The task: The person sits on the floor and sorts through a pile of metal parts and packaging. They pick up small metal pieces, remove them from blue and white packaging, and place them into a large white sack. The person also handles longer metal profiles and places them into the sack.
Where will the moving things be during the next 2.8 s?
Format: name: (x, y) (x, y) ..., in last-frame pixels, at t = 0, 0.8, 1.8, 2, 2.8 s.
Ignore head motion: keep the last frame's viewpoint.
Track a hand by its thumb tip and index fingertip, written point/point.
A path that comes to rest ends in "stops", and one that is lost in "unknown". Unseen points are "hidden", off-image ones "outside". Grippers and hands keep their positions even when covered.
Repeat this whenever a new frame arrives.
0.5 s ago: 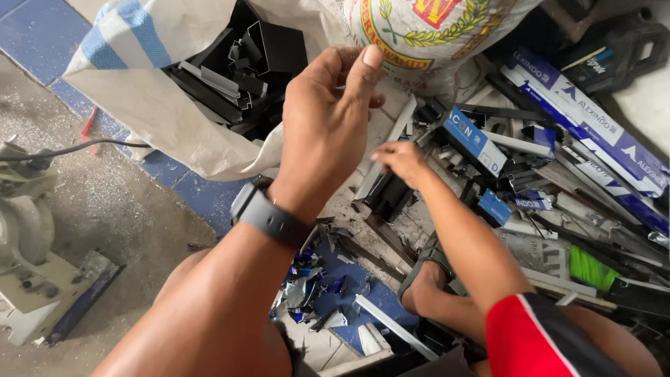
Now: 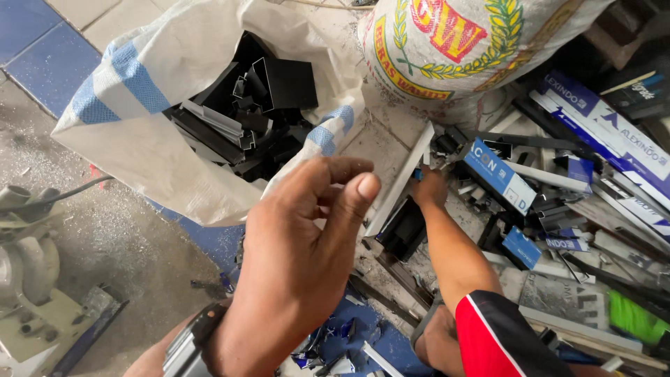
small black metal piece with blue film: (418, 175) (444, 189) (523, 291) (524, 282) (495, 248)
left hand: (370, 180)/(372, 173) (423, 179)/(436, 138) (526, 270)/(524, 237) (522, 258)/(522, 226) (489, 240)/(495, 212)
right hand: (413, 178)/(421, 169) (426, 219)/(450, 171) (546, 314)/(547, 320) (564, 309)/(555, 307) (615, 275)/(607, 269)

